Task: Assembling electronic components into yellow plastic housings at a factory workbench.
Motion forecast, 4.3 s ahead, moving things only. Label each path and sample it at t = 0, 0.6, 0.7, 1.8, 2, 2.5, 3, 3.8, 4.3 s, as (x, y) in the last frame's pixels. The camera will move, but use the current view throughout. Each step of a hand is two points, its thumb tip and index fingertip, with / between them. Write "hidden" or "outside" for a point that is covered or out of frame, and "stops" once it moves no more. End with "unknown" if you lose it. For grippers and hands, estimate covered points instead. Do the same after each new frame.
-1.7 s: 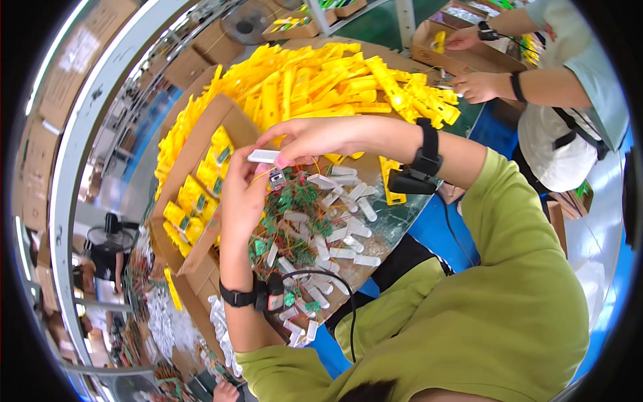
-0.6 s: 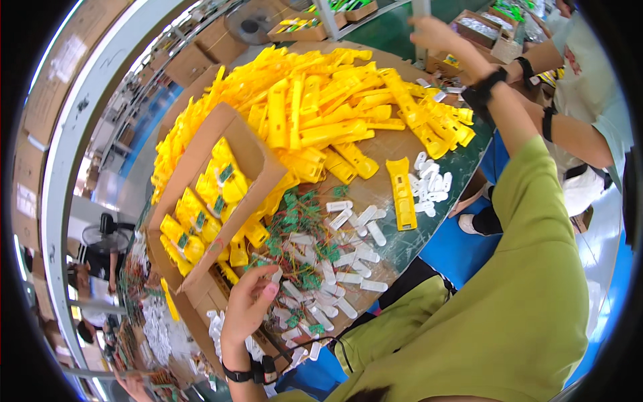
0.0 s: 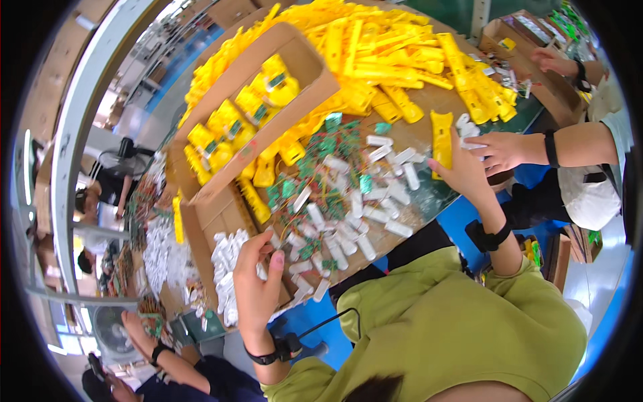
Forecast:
yellow plastic housing: (441, 144) (433, 127) (427, 130) (360, 281) (357, 280) (372, 294) (376, 264) (354, 249) (337, 235)
green circuit board with wired white battery: (383, 128) (383, 128) (383, 128) (383, 128) (383, 128) (383, 128) (383, 128) (393, 112) (410, 61)
small wired board with metal socket: (298, 221) (290, 243) (290, 243) (290, 243) (290, 243) (290, 243) (290, 243) (290, 243) hidden
left hand: (285, 252)/(277, 234) (261, 268)/(255, 258) (262, 268)/(257, 258) (323, 278)/(321, 269) (327, 285)/(324, 275) (352, 293)/(356, 284) (357, 271)/(372, 267) (334, 256)/(357, 249) (349, 254)/(346, 236)
right hand: (440, 162)/(458, 131) (447, 149)/(446, 126) (445, 149)/(440, 130) (382, 286)/(342, 254) (374, 287)/(330, 257) (389, 296)/(347, 269) (397, 121)/(394, 114) (398, 111)/(390, 111) (424, 66)/(412, 55)

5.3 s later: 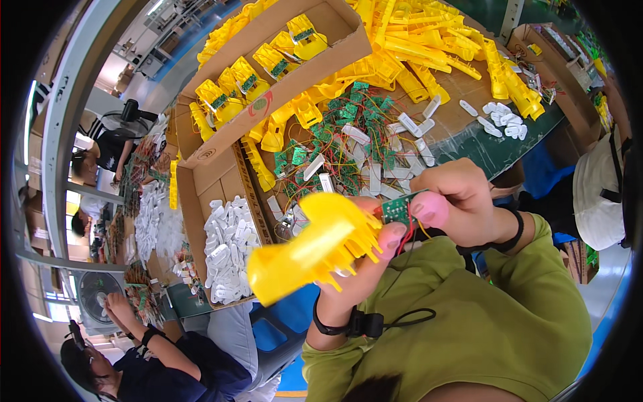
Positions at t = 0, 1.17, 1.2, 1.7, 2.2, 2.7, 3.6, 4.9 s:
yellow plastic housing: (316, 246) (333, 167) (335, 168) (264, 230) (251, 242) (261, 239) (270, 247) (300, 188)
green circuit board with wired white battery: (398, 211) (352, 233) (351, 231) (290, 268) (276, 276) (281, 276) (283, 277) (301, 231)
left hand: (403, 231)/(366, 205) (307, 205)/(341, 190) (306, 203)/(344, 190) (255, 252)/(290, 235) (244, 262)/(276, 243) (242, 267)/(270, 237) (246, 265)/(250, 241) (253, 297)/(246, 282)
right hand: (412, 212)/(433, 214) (366, 235)/(386, 233) (363, 234)/(380, 233) (295, 261)/(318, 263) (280, 269)/(306, 267) (288, 269)/(283, 255) (290, 272)/(276, 255) (317, 233)/(301, 208)

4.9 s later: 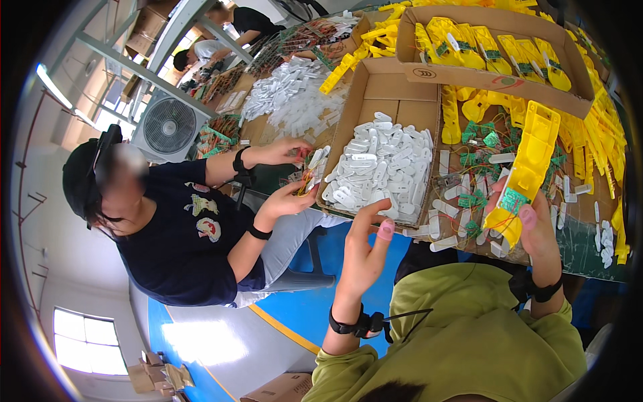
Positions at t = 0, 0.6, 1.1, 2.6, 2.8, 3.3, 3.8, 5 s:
yellow plastic housing: (525, 171) (535, 174) (560, 174) (591, 216) (583, 211) (568, 222) (567, 225) (549, 220)
green circuit board with wired white battery: (512, 201) (520, 204) (543, 199) (575, 232) (567, 234) (550, 243) (545, 244) (531, 266)
white oval plastic button: hidden hidden hidden hidden (564, 218) (546, 225) (542, 228) (525, 242)
left hand: (391, 223)/(387, 205) (386, 220)/(382, 202) (355, 210)/(346, 194) (496, 201)/(497, 160) (513, 219)/(512, 183) (528, 245)/(537, 227) (523, 245)/(533, 229) (524, 264)/(529, 230)
right hand: (531, 212)/(498, 183) (534, 215)/(506, 182) (559, 213)/(530, 180) (581, 242)/(568, 213) (575, 245)/(558, 204) (569, 260)/(543, 212) (551, 262)/(543, 214) (532, 274)/(533, 212)

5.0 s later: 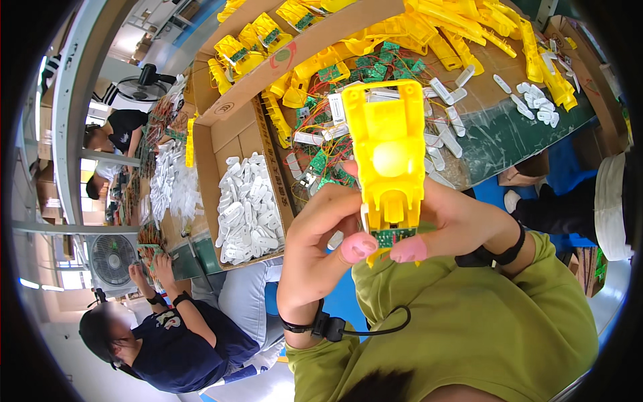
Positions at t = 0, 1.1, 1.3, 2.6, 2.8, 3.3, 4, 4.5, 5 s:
yellow plastic housing: (389, 169) (345, 144) (356, 137) (323, 177) (254, 207) (274, 180) (360, 184) (396, 192) (261, 80)
green circuit board with wired white battery: (392, 237) (400, 198) (397, 196) (327, 233) (278, 244) (279, 231) hidden hidden (269, 81)
white oval plastic button: (365, 218) (361, 195) (363, 183) (301, 240) (293, 237) (274, 230) (346, 224) (370, 229) hidden
left hand: (376, 243)/(367, 198) (392, 203)/(369, 162) (379, 201)/(351, 172) (310, 255)/(300, 229) (261, 271)/(248, 239) (292, 233)/(275, 218) (361, 226)/(334, 211) (387, 241)/(372, 212) (246, 73)/(260, 84)
right hand: (394, 249)/(361, 176) (417, 195)/(388, 152) (420, 190)/(395, 141) (335, 230)/(309, 202) (336, 267)/(314, 261) (412, 248)/(330, 230) (372, 148)/(370, 179) (405, 159)/(379, 166) (473, 108)/(453, 101)

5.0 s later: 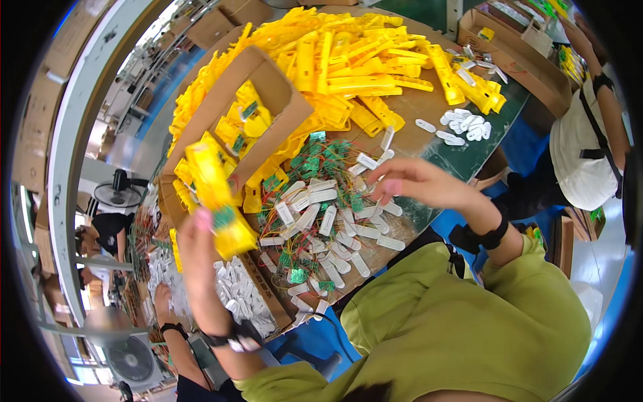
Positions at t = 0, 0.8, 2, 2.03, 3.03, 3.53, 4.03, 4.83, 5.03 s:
yellow plastic housing: (219, 196) (212, 146) (212, 146) (212, 146) (212, 146) (212, 146) hidden hidden hidden
yellow plastic housing: hidden hidden (374, 140) (365, 155) (300, 243) (285, 312) outside hidden hidden
green circuit board with wired white battery: (223, 217) (198, 165) (198, 165) (198, 165) (198, 165) hidden hidden hidden hidden
white oval plastic button: hidden hidden (234, 289) (237, 288) (310, 273) hidden hidden hidden hidden
left hand: (205, 214)/(218, 214) (241, 307)/(230, 297) (242, 287)/(239, 285) (246, 287)/(243, 284) (306, 274)/(305, 273) (304, 343)/(289, 319) outside unknown
right hand: (387, 185)/(371, 182) (389, 110)/(395, 103) (394, 141)/(393, 130) (384, 161)/(382, 146) (333, 270)/(314, 237) (314, 338)/(289, 303) outside unknown

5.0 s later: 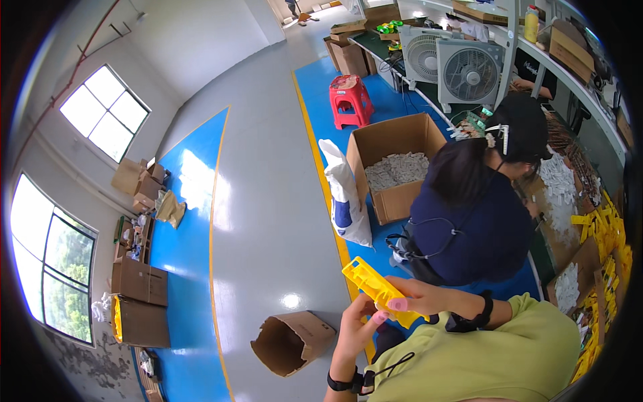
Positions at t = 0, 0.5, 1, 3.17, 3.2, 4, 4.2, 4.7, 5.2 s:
yellow plastic housing: (381, 290) (297, 221) (281, 149) (361, 65) (361, 64) (362, 59) (384, 48) hidden hidden
left hand: (388, 312)/(382, 296) (297, 240)/(299, 231) (230, 180)/(236, 182) (315, 51)/(316, 54) (317, 50)/(318, 53) (356, 40)/(358, 43) (360, 40)/(362, 44) (377, 41)/(380, 49) (379, 42)/(385, 50)
right hand: (391, 304)/(378, 300) (286, 225)/(288, 227) (270, 154)/(279, 157) (357, 64)/(359, 67) (357, 63)/(359, 66) (361, 58)/(362, 61) (382, 48)/(383, 50) (428, 45)/(434, 46) (431, 48)/(436, 49)

